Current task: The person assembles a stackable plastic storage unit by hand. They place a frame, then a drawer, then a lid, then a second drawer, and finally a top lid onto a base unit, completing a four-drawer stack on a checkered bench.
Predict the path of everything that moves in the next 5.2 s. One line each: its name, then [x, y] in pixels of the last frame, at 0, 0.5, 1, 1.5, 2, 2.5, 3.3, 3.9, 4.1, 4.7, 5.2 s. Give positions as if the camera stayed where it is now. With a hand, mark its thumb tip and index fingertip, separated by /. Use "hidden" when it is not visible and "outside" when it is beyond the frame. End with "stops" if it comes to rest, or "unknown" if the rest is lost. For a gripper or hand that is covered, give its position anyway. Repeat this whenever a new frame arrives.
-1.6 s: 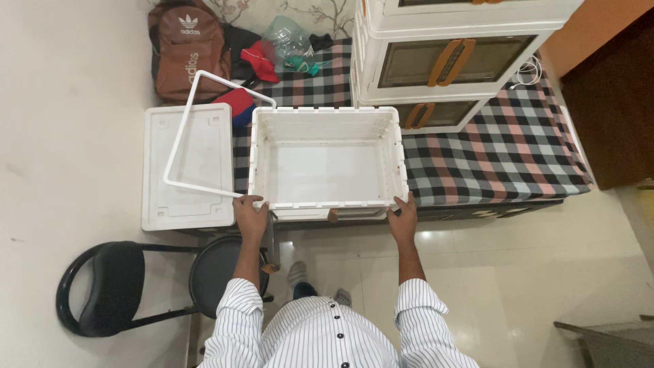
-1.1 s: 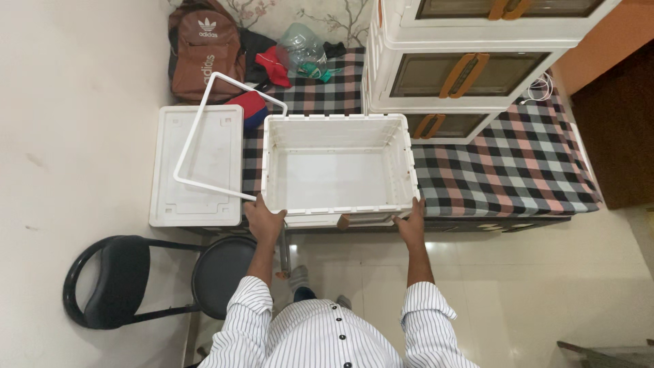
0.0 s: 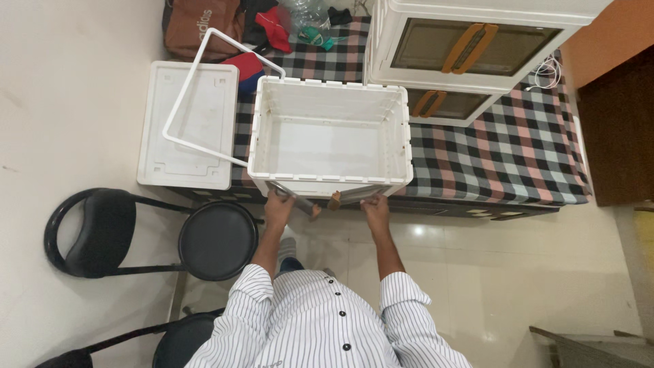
left hand: [296, 195]/[282, 187] [314, 196]/[312, 187] [327, 193]/[324, 186] [325, 193]/[324, 188] [320, 187]/[323, 170] [317, 186]/[323, 179] [334, 208]/[338, 180] [327, 186]/[320, 171] [304, 172]/[300, 162] [260, 133]/[246, 114] [258, 128]/[247, 107]
right hand: [362, 197]/[372, 188] [334, 203]/[338, 188] [334, 196]/[336, 185] [338, 193]/[342, 191] [378, 188]/[382, 189] [399, 192]/[413, 180] [398, 195]/[407, 182] [396, 192]/[407, 179] [384, 181]/[392, 168] [323, 130]/[323, 117] [289, 111]/[302, 92]

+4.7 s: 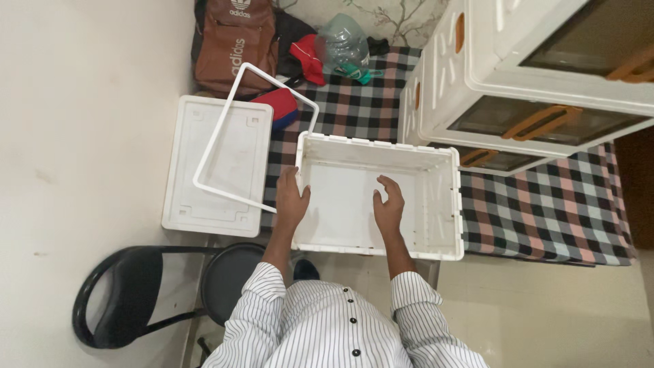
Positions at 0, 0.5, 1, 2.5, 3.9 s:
white storage box with tinted doors: [376, 196] [372, 201] [368, 206] [359, 205] [368, 203]
left hand: [307, 188]/[294, 167] [301, 176]/[291, 152] [304, 174]/[288, 149] [322, 162]/[302, 135] [294, 170]/[287, 163]
right hand: [377, 192]/[379, 179] [336, 160]/[351, 140] [353, 168]/[367, 152] [435, 181]/[443, 161] [359, 156]/[359, 146]

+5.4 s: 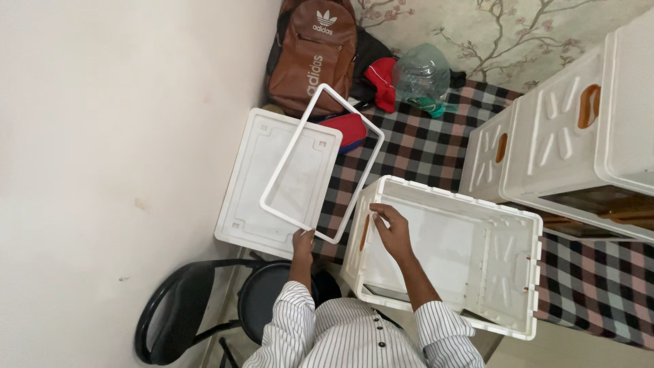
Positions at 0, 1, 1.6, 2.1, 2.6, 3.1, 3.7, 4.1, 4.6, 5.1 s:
white rectangular plastic frame: [322, 164] [336, 139] [337, 145] [408, 205] [428, 274] [464, 297] [464, 254] [450, 239] [445, 246] [441, 253]
left hand: [316, 224]/[312, 222] [341, 208]/[337, 204] [320, 273]/[322, 266] [317, 286]/[328, 283] [337, 324]/[343, 319] [381, 349]/[379, 320] [380, 305]/[377, 285] [377, 280]/[373, 263] stops
right hand: [375, 216]/[372, 206] [452, 248]/[448, 240] [476, 256]/[476, 247] [539, 300]/[541, 287] outside outside outside/[565, 367] [537, 346]/[543, 339] [532, 342]/[540, 336] [523, 342]/[545, 327]

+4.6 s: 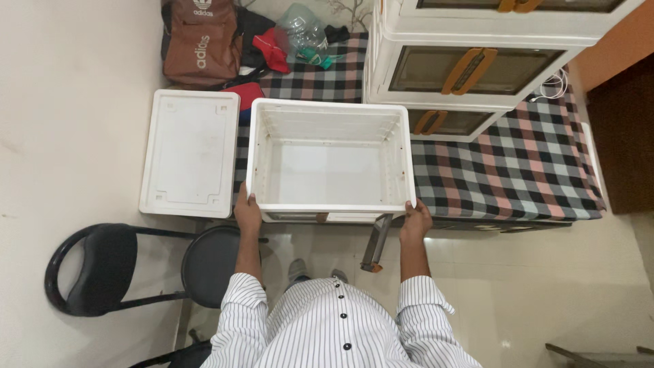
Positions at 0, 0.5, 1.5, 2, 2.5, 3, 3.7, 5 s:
white storage box with tinted doors: [330, 164] [331, 169] [333, 177] [333, 176] [325, 173] [331, 171] [338, 176] [329, 154]
white rectangular plastic frame: [330, 156] [330, 164] [332, 172] [332, 174] [324, 170] [329, 168] [332, 174] [330, 150]
left hand: [253, 194]/[245, 179] [261, 198]/[245, 175] [268, 197]/[252, 170] [260, 209]/[248, 199] [256, 212]/[249, 209] [262, 211]/[253, 210] [232, 221]/[237, 223] [200, 207]/[206, 211]
right hand: [408, 198]/[415, 191] [407, 205]/[418, 182] [397, 200]/[414, 175] [407, 204]/[423, 212] [398, 210]/[388, 212] [397, 205]/[384, 212] [365, 217]/[362, 221] [230, 172]/[246, 171]

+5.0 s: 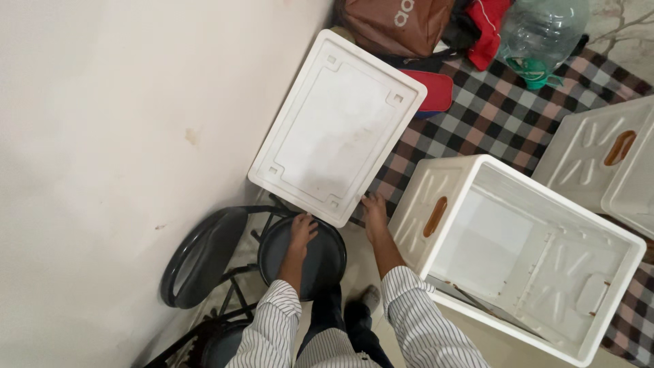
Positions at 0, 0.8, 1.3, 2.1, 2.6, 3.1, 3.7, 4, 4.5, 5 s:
white plastic lid: [337, 127] [330, 129] [349, 153] [457, 270] [463, 272] [463, 278] [467, 264] [468, 263] [458, 266] [462, 270]
left hand: [311, 208]/[310, 207] [304, 208]/[308, 199] [302, 248]/[301, 225] [372, 304]/[369, 284] [382, 292]/[378, 276] [388, 289]/[386, 271] [395, 264]/[392, 244] [397, 262]/[408, 240] [398, 261]/[404, 234] [390, 263]/[403, 234]
right hand: [364, 193]/[374, 190] [365, 174]/[355, 177] [368, 230]/[362, 232] outside/[505, 360] outside outside [521, 362]/[549, 351] [514, 361]/[546, 349] [509, 358]/[541, 353] [511, 367]/[529, 362]

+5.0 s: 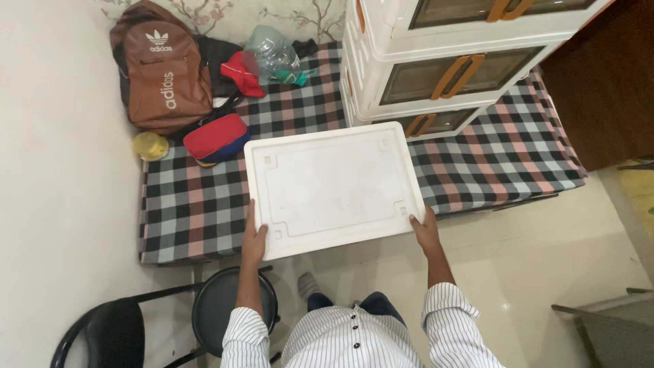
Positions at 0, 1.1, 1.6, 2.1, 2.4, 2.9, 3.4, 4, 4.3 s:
white storage box with tinted doors: hidden hidden [344, 224] [346, 222] [347, 215] [345, 217] [345, 225] [351, 234] [383, 229]
white plastic lid: [333, 188] [339, 195] [342, 197] [343, 179] [340, 164] [339, 166] [342, 175] [352, 181] [391, 176]
left hand: [264, 225]/[250, 199] [273, 257]/[268, 254] [275, 258]/[266, 258] [276, 230]/[257, 236] [277, 228]/[255, 218] [274, 237]/[255, 230] [280, 243]/[259, 240] [281, 237]/[260, 237] [318, 233]/[294, 235]
right hand: [409, 213]/[419, 198] [417, 221]/[421, 208] [423, 223]/[426, 213] [423, 202]/[429, 195] [425, 198]/[430, 187] [421, 200]/[423, 192] [418, 219]/[421, 212] [433, 223]/[434, 226] [473, 221]/[470, 226]

